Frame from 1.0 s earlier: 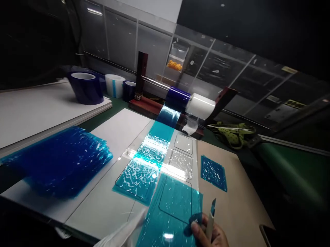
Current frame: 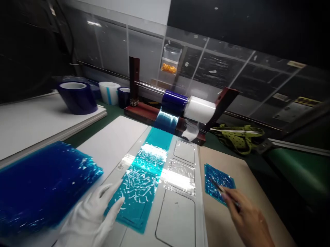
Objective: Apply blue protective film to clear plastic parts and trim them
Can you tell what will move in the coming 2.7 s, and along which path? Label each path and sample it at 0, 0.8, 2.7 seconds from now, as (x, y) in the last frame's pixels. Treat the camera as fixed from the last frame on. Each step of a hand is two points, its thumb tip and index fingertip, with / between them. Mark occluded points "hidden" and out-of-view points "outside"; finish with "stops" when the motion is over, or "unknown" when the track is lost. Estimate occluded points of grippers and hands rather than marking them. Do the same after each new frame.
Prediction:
white craft knife: (229, 198) (179, 182) (253, 195)
left hand: (120, 199)/(121, 183) (115, 180)/(128, 163) (175, 210)/(179, 178)
right hand: (222, 194)/(219, 190) (161, 175)/(160, 183) (248, 193)/(242, 192)

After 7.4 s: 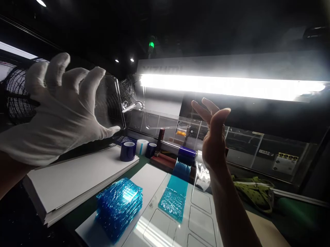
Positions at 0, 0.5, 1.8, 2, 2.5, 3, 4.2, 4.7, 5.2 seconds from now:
clear plastic panel: (155, 110) (171, 195) (200, 240) (201, 237) outside outside outside outside outside
right hand: (226, 113)/(193, 101) (215, 188)/(204, 165) outside/(204, 201) outside/(221, 208) outside/(238, 232) outside/(262, 223) outside outside outside

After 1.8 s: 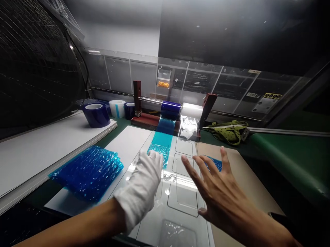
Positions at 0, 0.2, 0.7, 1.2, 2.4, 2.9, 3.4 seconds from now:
white craft knife: hidden (228, 197) (228, 197) (228, 197) outside outside outside
clear plastic panel: (178, 189) (179, 186) (187, 201) (173, 190) outside outside outside
left hand: (150, 189)/(162, 160) (153, 201)/(164, 156) (155, 200)/(171, 176) (177, 198)/(161, 166) (199, 232)/(218, 217) (215, 238)/(240, 228) outside/(238, 207)
right hand: (201, 203)/(185, 157) (208, 210)/(203, 160) (222, 241)/(218, 176) (216, 178)/(234, 156) outside outside outside

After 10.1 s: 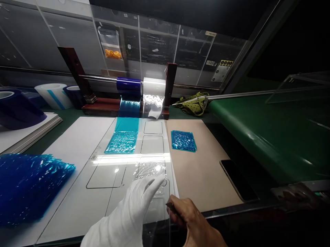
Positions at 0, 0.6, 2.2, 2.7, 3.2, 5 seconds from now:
white craft knife: (173, 209) hidden (194, 180) stops
clear plastic panel: (157, 209) (167, 204) (155, 177) (138, 163) (132, 164) (106, 174)
left hand: (150, 193)/(165, 173) (163, 199)/(171, 172) (157, 167)/(134, 145) (132, 161)/(97, 140) (107, 158)/(85, 151) unknown
right hand: outside/(173, 224) outside/(191, 234) (148, 196)/(166, 160) (164, 163)/(164, 133) (162, 157)/(156, 130) unknown

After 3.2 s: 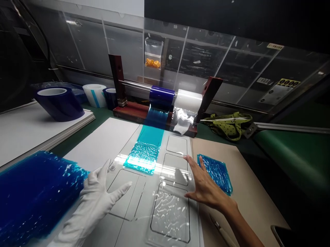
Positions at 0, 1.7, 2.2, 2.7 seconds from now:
white craft knife: (221, 232) (221, 232) (221, 232) outside
clear plastic panel: (150, 189) (122, 199) stops
blue protective film strip on its roll: (147, 144) hidden (128, 186) (130, 180)

